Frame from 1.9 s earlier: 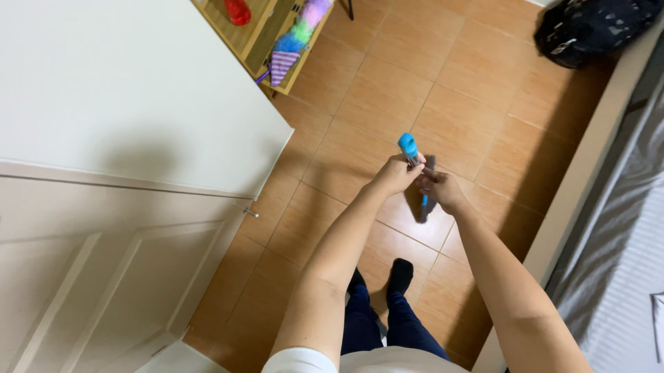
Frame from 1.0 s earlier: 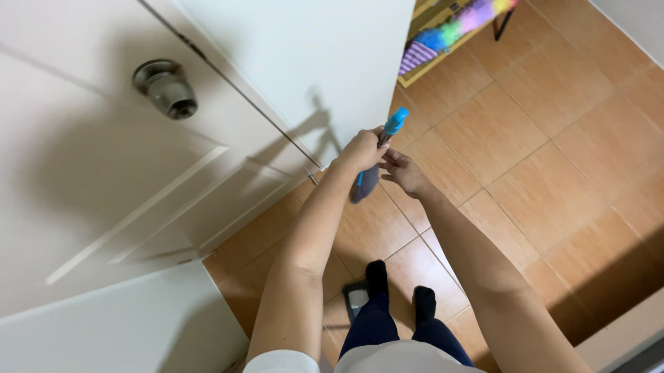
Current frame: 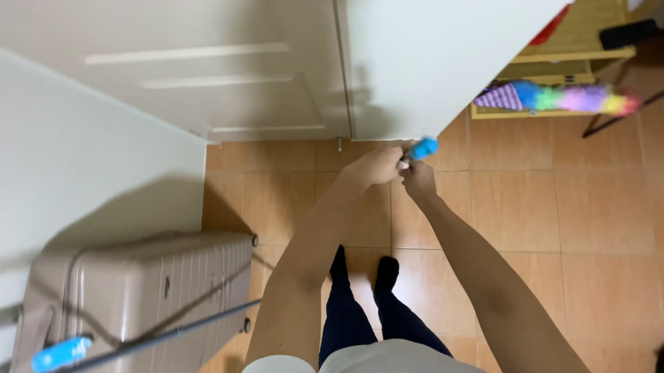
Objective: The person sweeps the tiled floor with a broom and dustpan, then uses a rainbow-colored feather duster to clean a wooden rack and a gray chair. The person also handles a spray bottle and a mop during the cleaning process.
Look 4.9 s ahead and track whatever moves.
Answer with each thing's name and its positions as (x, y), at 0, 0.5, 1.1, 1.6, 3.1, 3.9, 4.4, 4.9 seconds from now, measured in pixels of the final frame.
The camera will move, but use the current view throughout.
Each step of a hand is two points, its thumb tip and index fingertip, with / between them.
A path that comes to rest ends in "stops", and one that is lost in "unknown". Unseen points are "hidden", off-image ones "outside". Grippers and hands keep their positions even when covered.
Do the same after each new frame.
broom with blue and gray handle: (408, 160) (360, 202) (273, 325) (269, 291) (243, 207) (201, 177) (183, 174) (200, 170)
left hand: (402, 165)/(409, 156) (363, 203)/(356, 202) (261, 337)/(248, 332) (269, 300)/(260, 292) (255, 200)/(247, 194) (207, 170)/(197, 169) (189, 167)/(179, 166) (211, 167)/(202, 164)
right hand: (401, 164)/(399, 163) (364, 201)/(360, 191) (281, 300)/(276, 299) (285, 272)/(283, 274) (253, 199)/(247, 199) (218, 171)/(218, 176) (196, 166)/(197, 170) (218, 162)/(215, 168)

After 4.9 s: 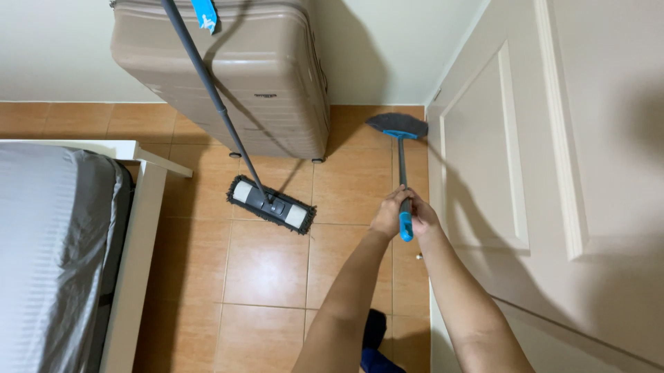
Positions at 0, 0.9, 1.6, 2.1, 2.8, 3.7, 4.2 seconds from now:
broom with blue and gray handle: (403, 178) (409, 306) (499, 331) (526, 349) outside outside outside
left hand: (409, 203)/(411, 192) outside/(422, 372) outside outside outside outside outside
right hand: (411, 191)/(404, 187) (415, 324)/(413, 317) outside/(519, 364) outside outside outside outside

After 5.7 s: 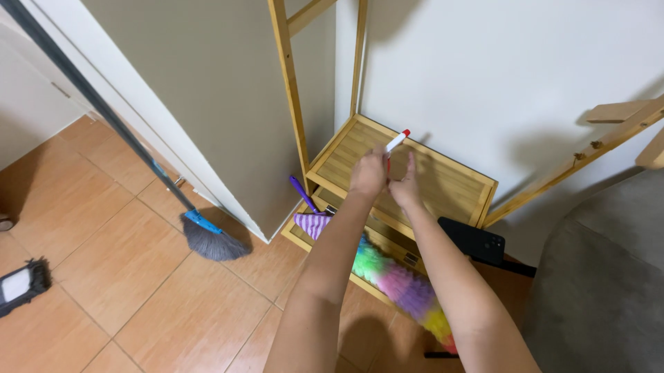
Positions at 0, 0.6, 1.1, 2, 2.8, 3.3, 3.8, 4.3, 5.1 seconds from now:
red spray bottle with white nozzle: (388, 155) (442, 266) outside outside outside outside stops
rainbow feather duster: (376, 267) (376, 267) (376, 267) (376, 267) (376, 267) (376, 267) (376, 267) (429, 260) (383, 305)
purple striped cloth: (312, 224) (312, 224) (312, 224) (312, 224) (312, 224) (312, 224) (312, 224) (355, 217) (308, 260)
left hand: (385, 156)/(379, 157) (438, 258)/(418, 260) outside outside outside (506, 321)/(500, 319) (397, 272)/(397, 263) (356, 234)/(353, 228) (270, 280)/(277, 265)
right hand: (387, 181)/(411, 151) (405, 242)/(433, 213) outside/(560, 372) outside outside (507, 315)/(505, 311) (409, 273)/(416, 266) (390, 253)/(399, 234) (362, 317)/(373, 305)

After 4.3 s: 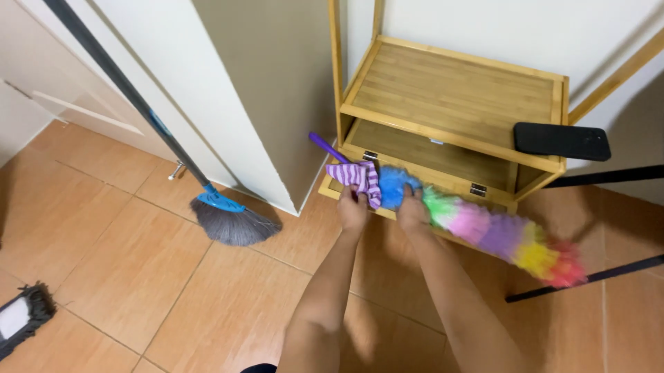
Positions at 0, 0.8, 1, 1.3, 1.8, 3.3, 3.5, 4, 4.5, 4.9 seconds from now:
rainbow feather duster: (441, 209) (405, 255) (410, 285) (411, 305) outside hidden hidden hidden hidden hidden
purple striped cloth: (357, 179) (319, 215) (276, 216) (203, 246) outside hidden hidden outside outside outside
left hand: (362, 193)/(358, 187) (282, 228)/(286, 212) (196, 243)/(200, 218) outside unknown
right hand: (401, 206)/(406, 186) (388, 262)/(397, 251) (377, 279)/(390, 268) (328, 369)/(342, 296) unknown

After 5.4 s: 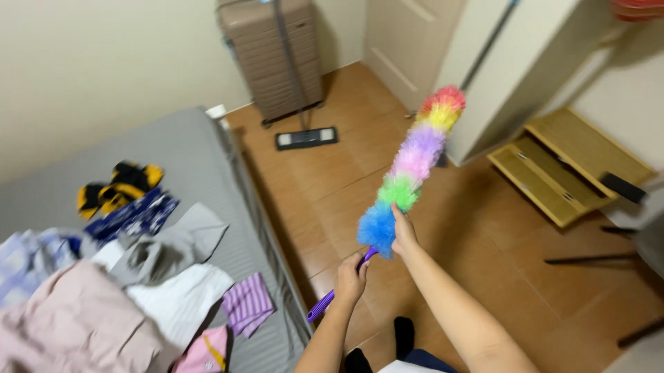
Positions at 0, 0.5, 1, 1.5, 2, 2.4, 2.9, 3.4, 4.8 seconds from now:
rainbow feather duster: (398, 193) (534, 185) (580, 119) (591, 66) (615, 25) outside outside (625, 92) (535, 159)
left hand: (368, 261)/(364, 256) (492, 248)/(492, 253) (536, 184)/(532, 179) (538, 127)/(539, 119) (549, 85)/(557, 74) (606, 44)/(613, 31) (609, 81)/(612, 72) (575, 135)/(581, 127) (508, 194)/(508, 188)
right hand: (394, 202)/(384, 204) (522, 202)/(516, 198) (575, 157)/(568, 151) (581, 113)/(582, 106) (582, 97)/(587, 92) (615, 77)/(621, 69) (640, 79)/(640, 70) (579, 135)/(574, 136) (539, 191)/(537, 186)

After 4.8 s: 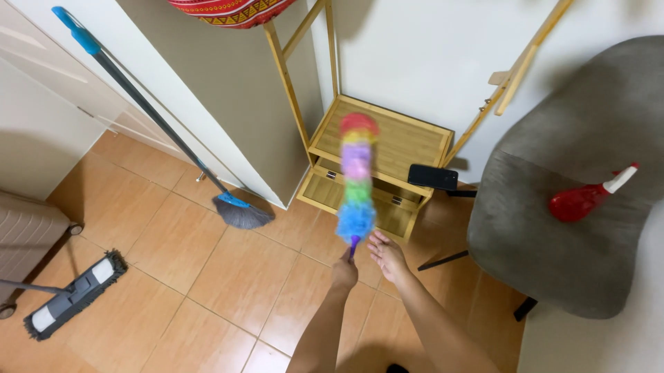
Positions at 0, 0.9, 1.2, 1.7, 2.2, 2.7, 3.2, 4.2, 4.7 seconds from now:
rainbow feather duster: (358, 192) (365, 205) (341, 220) (315, 257) (362, 277) (308, 253) (378, 292) outside outside
left hand: (350, 255)/(348, 244) (336, 261)/(342, 246) (324, 286)/(324, 274) (326, 329)/(322, 315) (329, 326)/(332, 316) (306, 308)/(310, 301) outside/(315, 372) outside outside
right hand: (378, 242)/(375, 230) (355, 250)/(356, 243) (349, 269)/(348, 260) (350, 306)/(348, 296) (354, 324)/(351, 312) (350, 325)/(348, 312) (375, 315)/(375, 305) outside outside

